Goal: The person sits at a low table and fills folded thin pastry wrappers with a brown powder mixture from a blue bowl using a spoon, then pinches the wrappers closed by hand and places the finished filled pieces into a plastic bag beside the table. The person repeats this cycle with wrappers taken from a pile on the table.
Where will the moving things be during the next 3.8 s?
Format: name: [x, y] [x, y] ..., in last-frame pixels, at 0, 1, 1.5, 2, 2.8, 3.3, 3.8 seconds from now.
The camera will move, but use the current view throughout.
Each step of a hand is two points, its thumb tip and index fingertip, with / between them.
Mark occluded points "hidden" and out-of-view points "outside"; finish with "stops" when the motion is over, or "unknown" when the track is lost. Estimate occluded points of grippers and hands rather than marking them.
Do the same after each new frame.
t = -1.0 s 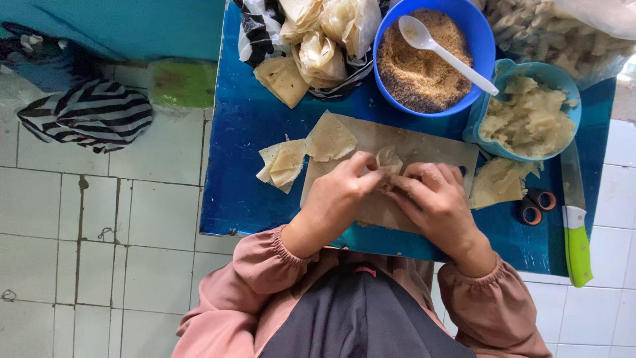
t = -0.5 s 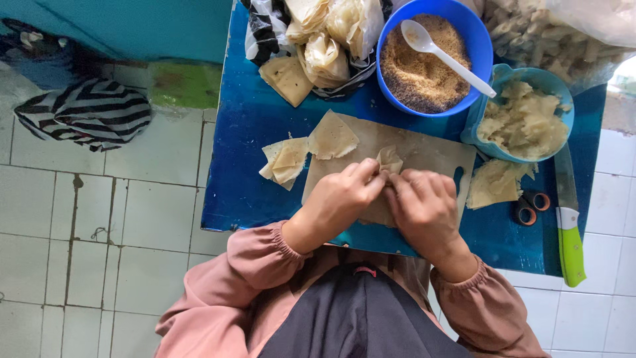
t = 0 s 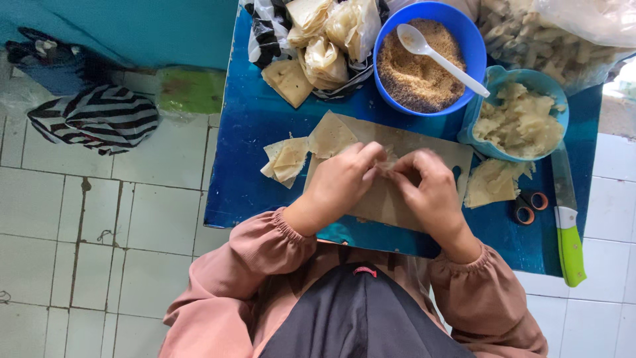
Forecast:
torn pale pastry wrapper sheet: [494, 182] [494, 182] [494, 182] [494, 182] [494, 182] [507, 182] [431, 173]
left hand: [378, 169]/[377, 163] [369, 163]/[375, 155] [376, 162]/[369, 156] [358, 174]/[374, 135] [326, 165]/[323, 153] [418, 204]/[425, 189] [415, 188]/[428, 176]
right hand: [394, 175]/[398, 170] [392, 170]/[394, 160] [396, 180]/[395, 170] [394, 177]/[395, 149] [535, 142]/[546, 140] [516, 191]/[522, 186] [428, 197]/[434, 188]

